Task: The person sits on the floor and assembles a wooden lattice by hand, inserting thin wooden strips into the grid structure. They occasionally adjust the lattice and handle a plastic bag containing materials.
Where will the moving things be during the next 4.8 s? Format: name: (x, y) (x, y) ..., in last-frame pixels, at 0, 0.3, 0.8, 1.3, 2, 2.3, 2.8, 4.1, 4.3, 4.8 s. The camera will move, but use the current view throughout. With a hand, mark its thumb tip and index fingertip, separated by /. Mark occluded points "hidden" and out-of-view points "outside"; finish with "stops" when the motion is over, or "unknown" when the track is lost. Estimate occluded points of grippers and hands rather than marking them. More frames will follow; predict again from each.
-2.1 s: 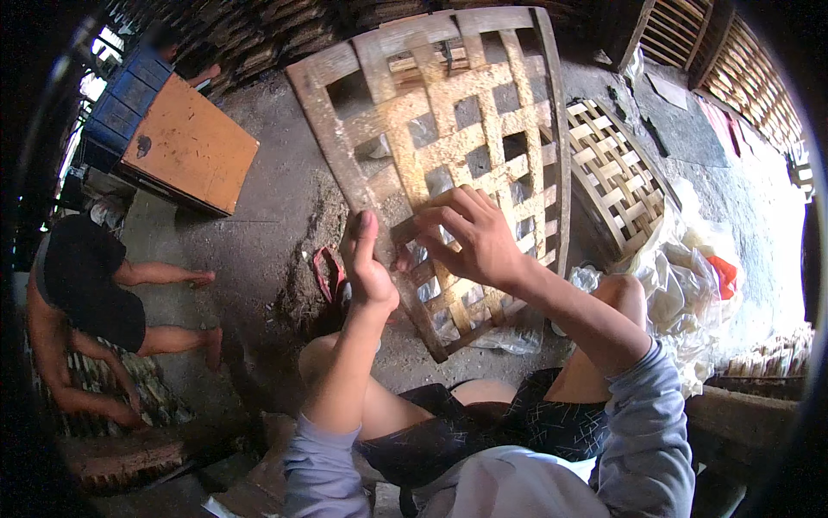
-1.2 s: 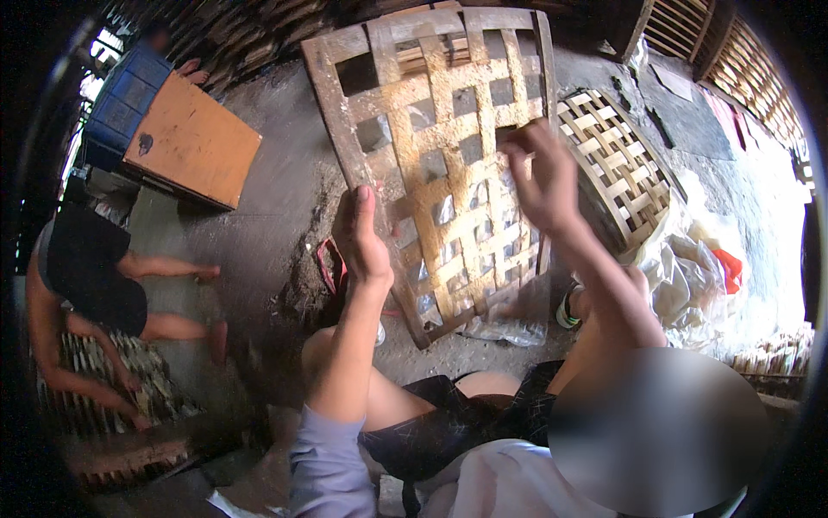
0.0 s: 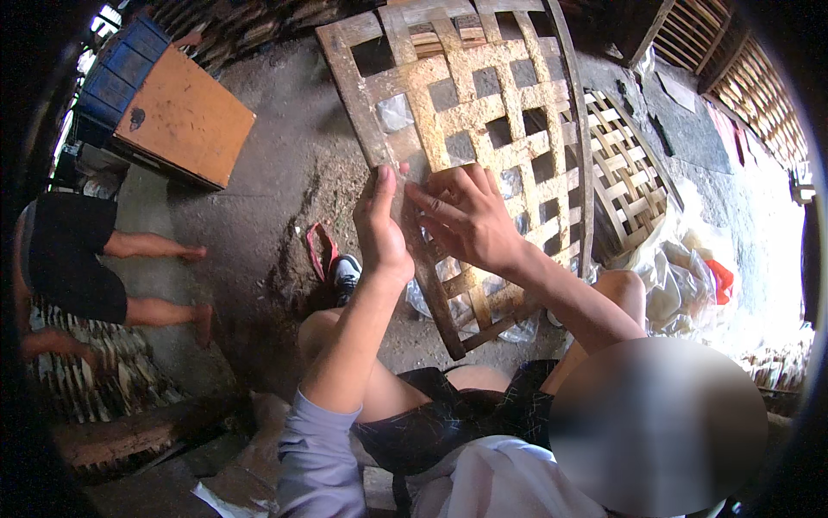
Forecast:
weathered woven bamboo lattice tray: (481, 145) (478, 155) (427, 151) (395, 153) (432, 151) (433, 147) (421, 153) (328, 151) (316, 154) (331, 157)
left hand: (378, 169)/(399, 165) (367, 176)/(392, 174) (306, 174)/(338, 166) (265, 188)/(296, 174) (301, 173)/(332, 164) (315, 171)/(347, 166) (306, 174)/(338, 166) (217, 229)/(240, 209) (217, 219)/(239, 203) (225, 213)/(247, 197)
right hand: (429, 225)/(409, 194) (431, 240)/(416, 220) (523, 137)/(530, 119) (646, 134)/(647, 128) (449, 281)/(437, 264) (439, 276)/(443, 264) (433, 275)/(430, 261) (424, 231)/(432, 240) (420, 239)/(428, 241) (633, 135)/(636, 127)

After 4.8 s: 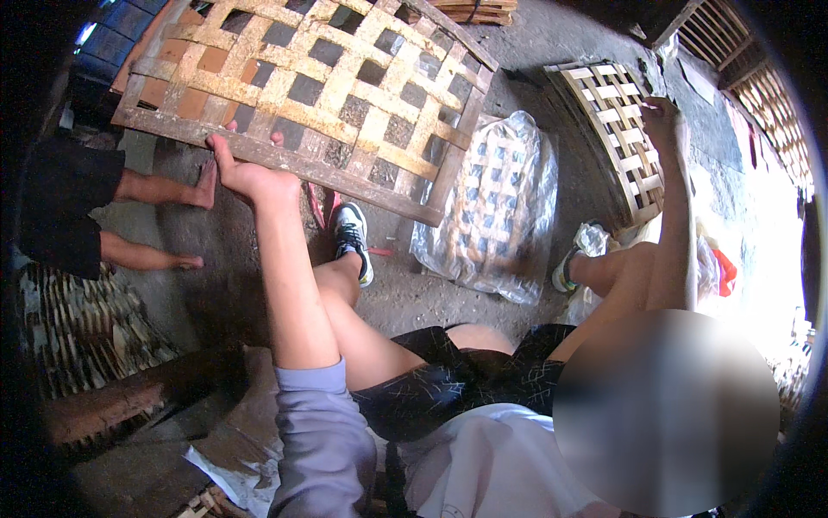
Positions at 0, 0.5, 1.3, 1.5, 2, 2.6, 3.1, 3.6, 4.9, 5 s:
weathered woven bamboo lattice tray: (323, 84) (329, 65) (322, 51) (316, 51) (333, 37) (328, 25) (338, 18) (364, 4) (356, 20) (363, 19)
left hand: (203, 139)/(228, 123) (209, 143)/(236, 127) (212, 139)/(237, 120) (204, 146)/(229, 126) (207, 117)/(237, 101) (219, 103)/(247, 86) (227, 94)/(254, 73) (248, 85)/(277, 73) (239, 87)/(266, 82) (236, 89)/(265, 85)
right hand: (639, 104)/(642, 98) (425, 200)/(449, 207) (426, 165)/(435, 175) (506, 102)/(504, 98) (560, 56)/(559, 53) (369, 127)/(377, 123) (591, 14)/(600, 10) (348, 67)/(357, 44) outside outside

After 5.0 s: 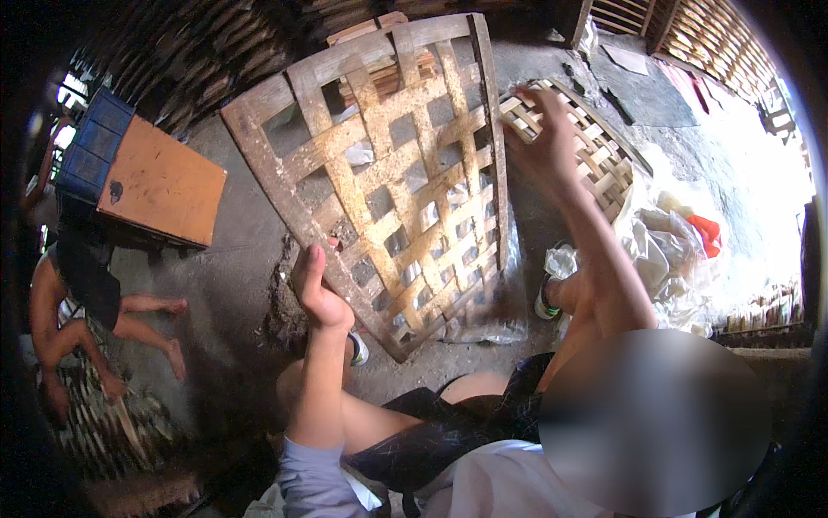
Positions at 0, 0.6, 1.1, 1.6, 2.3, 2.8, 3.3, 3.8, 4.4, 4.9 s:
weathered woven bamboo lattice tray: (399, 175) (395, 174) (374, 153) (385, 168) (385, 165) (374, 148) (370, 158) (365, 163) (371, 161) (373, 160)
left hand: (303, 249)/(324, 241) (309, 248)/(328, 239) (320, 253)/(335, 242) (292, 245)/(308, 224) (289, 241)/(309, 229) (297, 265)/(307, 234) (295, 250)/(306, 226) (279, 253)/(287, 229) (283, 248)/(295, 222) (283, 248)/(299, 224)
right hand: (491, 125)/(506, 95) (389, 196)/(397, 182) (384, 178)/(390, 170) (517, 109)/(521, 104) (484, 124)/(478, 87) (466, 114)/(463, 86) (464, 107)/(465, 101) (554, 112)/(562, 104) (475, 139)/(468, 113) (475, 138)/(463, 112)

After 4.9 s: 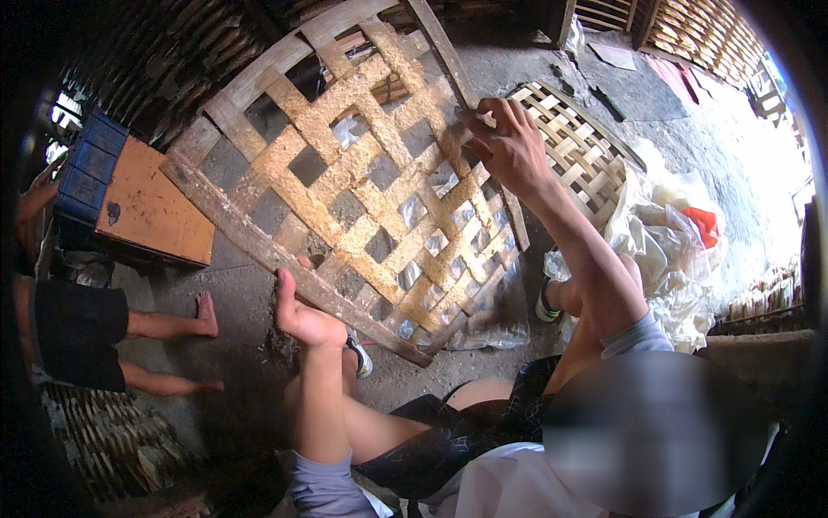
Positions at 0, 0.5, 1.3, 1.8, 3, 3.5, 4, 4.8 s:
weathered woven bamboo lattice tray: (365, 175) (355, 174) (364, 167) (363, 167) (432, 252) (437, 257) (444, 284) (444, 284)
left hand: (275, 271)/(292, 245) (285, 266)/(305, 250) (323, 232)/(336, 228) (310, 237)/(322, 232) (381, 242)/(367, 245) (389, 251)/(378, 246) (358, 270)/(352, 255) (261, 322)/(258, 322)
right hand: (472, 145)/(457, 117) (426, 186)/(426, 161) (392, 171)/(396, 166) (532, 87)/(536, 81) (488, 250)/(499, 239) (490, 253)/(497, 240) (529, 221)/(532, 212) (651, 369)/(661, 364)

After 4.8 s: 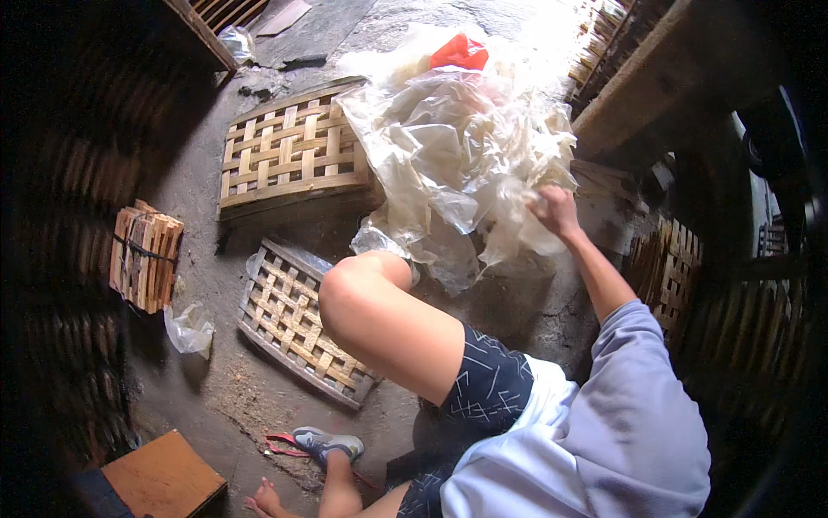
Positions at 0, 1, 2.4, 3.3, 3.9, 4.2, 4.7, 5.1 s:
translucent plastic sheet: (517, 194) (410, 70) (235, 286) (153, 290) (146, 316) (241, 323) (308, 318) (322, 322)
left hand: (269, 474)/(269, 474) (380, 9)/outside (109, 151)/(97, 134) (128, 344)/(126, 345) (141, 381)/(138, 383) (253, 396)/(246, 389) (340, 403)/(340, 399) (374, 398)/(351, 393)
right hand: (529, 205)/(534, 191) outside (403, 195)/(367, 85) (113, 173)/(112, 135) (171, 239)/(165, 228) (319, 284)/(296, 297) (393, 313)/(381, 315) (404, 357)/(382, 348)

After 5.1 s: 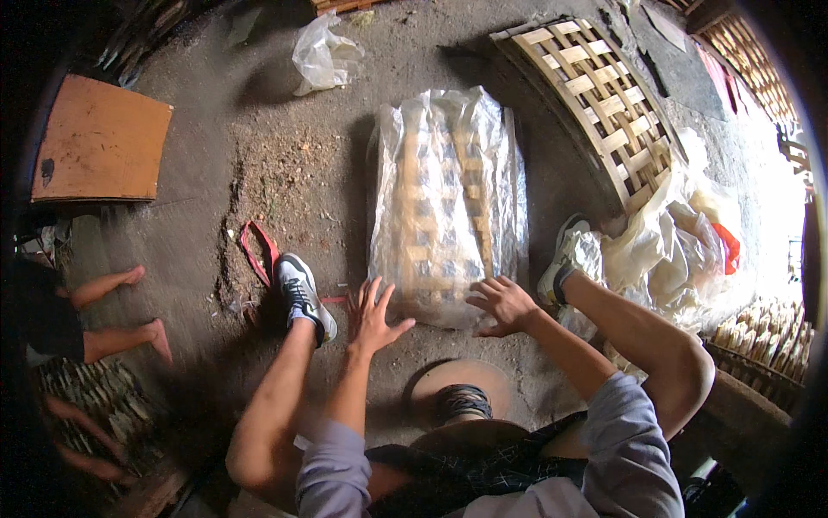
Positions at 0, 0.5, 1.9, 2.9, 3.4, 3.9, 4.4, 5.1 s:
translucent plastic sheet: (446, 207) (452, 203) (449, 201) (446, 226) stops
pale woven bamboo lattice tray: (602, 106) (602, 106) (602, 106) (614, 105) (680, 44) (464, 93) (421, 141) (444, 150)
left hand: (405, 317)/(389, 286) (422, 290)/(381, 278) (417, 303)/(376, 293) (387, 297)/(355, 278) (331, 201)/(300, 173) (216, 278)/(311, 202) (268, 279)/(315, 285) (279, 296)/(318, 306)
right hand: (474, 327)/(467, 296) (465, 147)/(461, 115) (439, 256)/(413, 236) (617, 131)/(621, 122) (788, 141)/(771, 128) (717, 164)/(680, 152) (643, 149)/(669, 99) (583, 186)/(599, 130)

